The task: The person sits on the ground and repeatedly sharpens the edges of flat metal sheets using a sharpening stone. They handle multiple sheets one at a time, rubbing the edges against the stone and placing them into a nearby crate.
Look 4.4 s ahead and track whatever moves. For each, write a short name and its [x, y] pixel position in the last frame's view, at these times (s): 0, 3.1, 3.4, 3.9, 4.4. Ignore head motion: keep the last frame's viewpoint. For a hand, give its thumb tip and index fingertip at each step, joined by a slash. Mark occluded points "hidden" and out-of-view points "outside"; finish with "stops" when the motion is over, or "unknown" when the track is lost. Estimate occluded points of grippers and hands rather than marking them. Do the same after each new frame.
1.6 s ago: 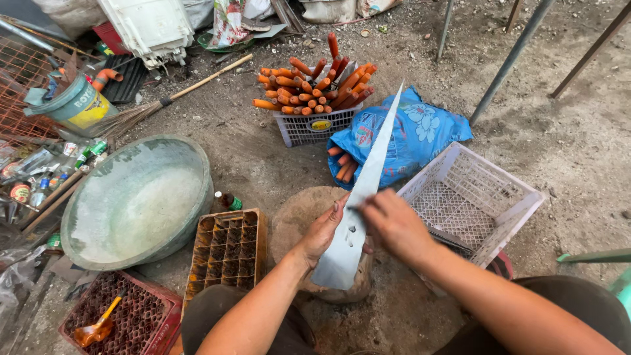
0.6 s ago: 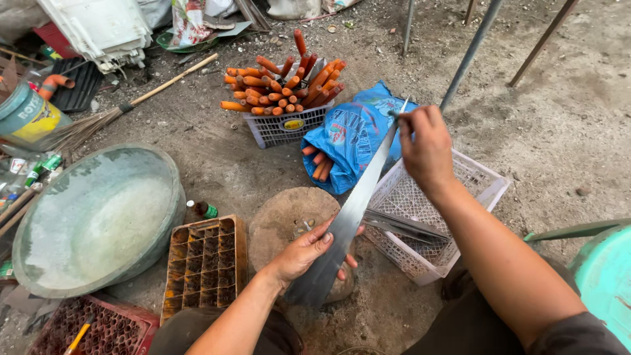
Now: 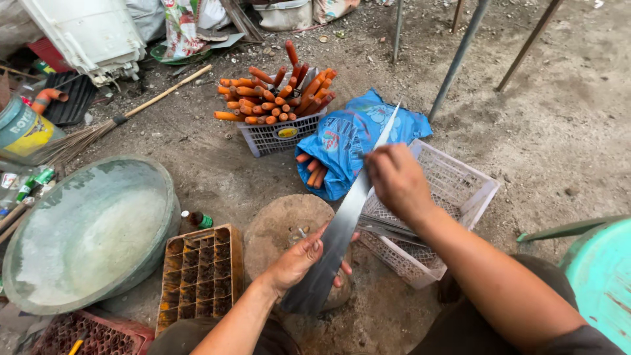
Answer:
tapered steel saw blade: [345, 219] outside stops
left hand: [319, 241]/[342, 218] outside [181, 227]/[123, 216] [297, 184]/[271, 162] [298, 186]/[273, 163]
right hand: [368, 164]/[369, 157] [376, 170]/[379, 166] [376, 192]/[376, 192] [362, 209]/[362, 202] [357, 215]/[356, 210]

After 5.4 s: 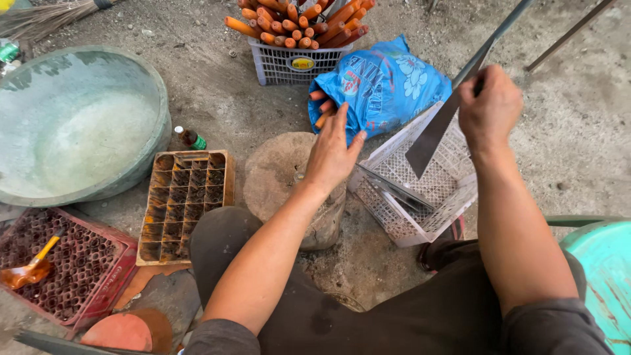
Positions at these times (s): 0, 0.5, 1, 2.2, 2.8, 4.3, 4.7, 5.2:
tapered steel saw blade: [446, 116] [456, 87] [255, 127] [246, 131] [251, 135] [339, 127] [332, 121] [329, 119]
small dark sharpening stone: [479, 85] [549, 73] [340, 153] [311, 177] hidden [319, 169] [327, 157] [335, 150]
left hand: [368, 135]/[342, 103] [414, 150]/[383, 92] [228, 94]/[257, 91] [211, 106]/[238, 106] [218, 107]/[243, 108] [321, 119]/[352, 109] [313, 119]/[348, 107] [308, 117]/[344, 102]
right hand: [474, 83]/[480, 88] [533, 54]/[529, 60] [335, 154]/[333, 154] [315, 181]/[312, 177] [322, 196]/[319, 187] [330, 180]/[324, 164] [329, 175]/[326, 161] [340, 168]/[337, 151]

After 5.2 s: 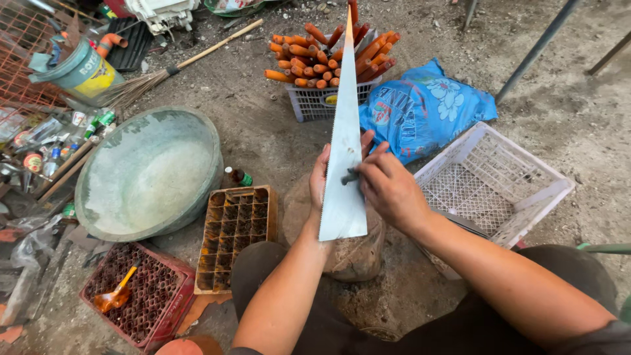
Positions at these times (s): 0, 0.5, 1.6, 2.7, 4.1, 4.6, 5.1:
tapered steel saw blade: [345, 148] [332, 144] [384, 175] [376, 187] [292, 181] [296, 166] [359, 164]
small dark sharpening stone: [350, 177] [343, 223] [374, 177] [382, 189] [343, 207] [352, 168] [355, 168]
left hand: [325, 148]/[358, 130] [313, 149]/[349, 129] [345, 178]/[393, 174] [341, 193]/[381, 190] [270, 169]/[300, 168] [276, 170]/[308, 159] [336, 173]/[368, 169]
right hand: [356, 193]/[352, 178] [358, 232]/[349, 215] [385, 190]/[378, 177] [409, 198]/[398, 185] [356, 216]/[349, 210] [356, 174]/[354, 167] [364, 183]/[355, 168]

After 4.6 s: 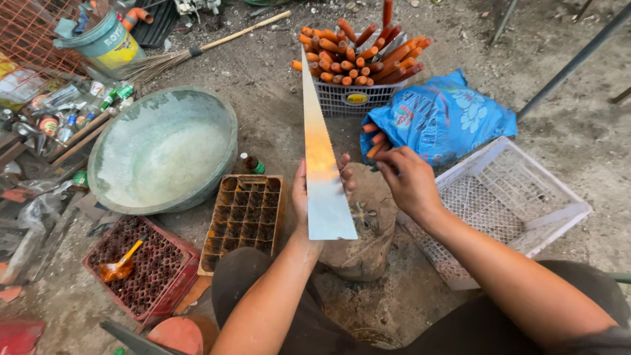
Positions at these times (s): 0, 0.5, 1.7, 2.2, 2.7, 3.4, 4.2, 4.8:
tapered steel saw blade: [321, 158] [382, 162] [347, 144] [341, 142] [394, 157] [395, 160] [417, 185] [415, 212]
small dark sharpening stone: [376, 166] [381, 165] [370, 207] [380, 213] [397, 179] [385, 206] [398, 198] [561, 88]
left hand: [301, 159]/[335, 151] [358, 169]/[390, 169] [330, 150]/[372, 135] [319, 146]/[364, 126] [373, 170]/[409, 167] [371, 173]/[410, 171] [389, 231]/[420, 228] [379, 247]/[417, 232]
right hand: [380, 172]/[378, 165] [389, 182]/[382, 166] [381, 223]/[375, 208] [393, 227]/[390, 210] [405, 195]/[403, 177] [394, 229]/[386, 209] [416, 206]/[414, 188] [556, 94]/[560, 93]

